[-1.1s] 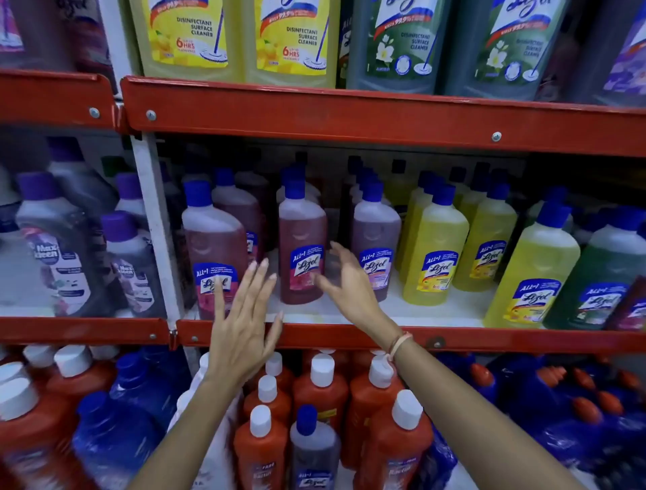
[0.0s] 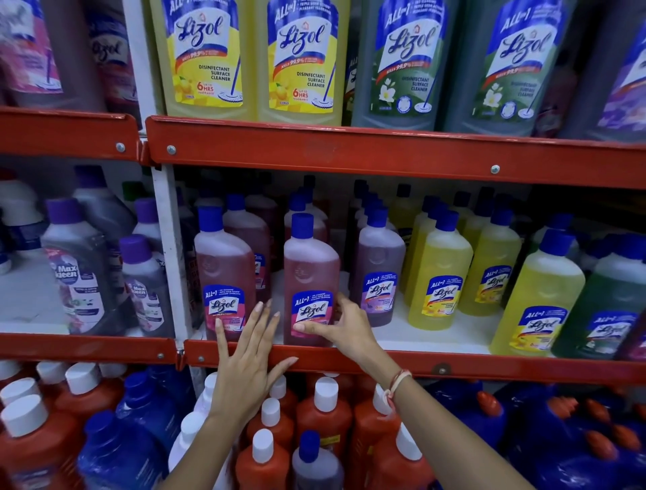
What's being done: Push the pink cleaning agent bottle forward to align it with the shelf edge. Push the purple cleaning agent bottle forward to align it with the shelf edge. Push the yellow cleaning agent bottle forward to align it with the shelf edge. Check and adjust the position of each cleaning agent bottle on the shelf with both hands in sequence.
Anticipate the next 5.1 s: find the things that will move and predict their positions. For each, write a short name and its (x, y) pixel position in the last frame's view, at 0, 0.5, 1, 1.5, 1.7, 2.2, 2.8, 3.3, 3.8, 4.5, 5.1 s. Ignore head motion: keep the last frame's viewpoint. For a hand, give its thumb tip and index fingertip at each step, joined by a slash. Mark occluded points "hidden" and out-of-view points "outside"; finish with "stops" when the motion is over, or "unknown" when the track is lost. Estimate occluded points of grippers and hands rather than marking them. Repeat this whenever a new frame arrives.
purple Lizol bottle with blue cap: (378, 270) (378, 270) (378, 270) (381, 287) stops
yellow Lizol bottle with blue cap: (440, 274) (440, 274) (440, 274) (440, 274) (440, 274) (440, 274) (441, 275) (448, 292) stops
left hand: (293, 355)/(272, 313) (293, 355)/(272, 314) (293, 355)/(272, 315) (294, 355)/(272, 317) (295, 356)/(271, 319) (294, 359)/(270, 320) (294, 354)/(269, 319) (294, 357)/(269, 322) (295, 359)/(270, 327) (260, 311)/(289, 302) (248, 311)/(281, 297)
right hand: (297, 327)/(319, 301) (359, 307)/(372, 294) (362, 302)/(383, 283) (369, 324)/(385, 296) (371, 329)/(386, 297) (419, 300)/(426, 294) (430, 294)/(440, 283) (438, 318)/(448, 299) (436, 317)/(466, 301) (328, 293)/(319, 300) (317, 299)/(311, 299)

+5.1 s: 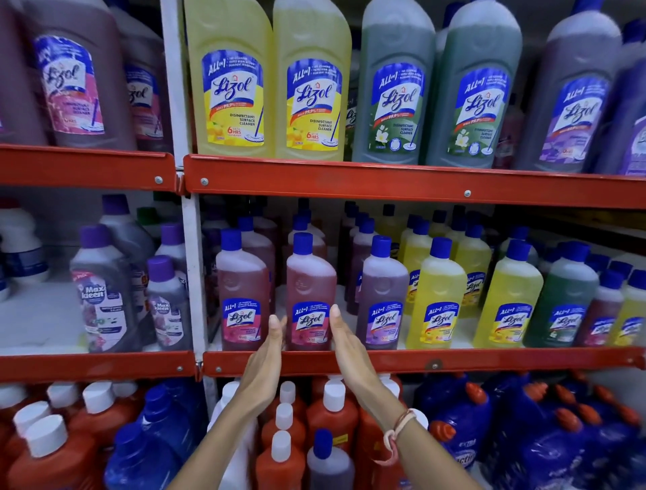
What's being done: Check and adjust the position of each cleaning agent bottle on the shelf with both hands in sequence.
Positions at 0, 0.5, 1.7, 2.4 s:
yellow Lizol bottle with blue cap: (438, 297) (438, 297) (438, 297) (455, 296)
left hand: (276, 316)/(294, 307) (347, 312)/(351, 307) (402, 314)/(410, 319) (439, 301)/(435, 298)
right hand: (330, 305)/(320, 308) (412, 308)/(406, 306) (479, 308)/(464, 308) (491, 302)/(479, 290)

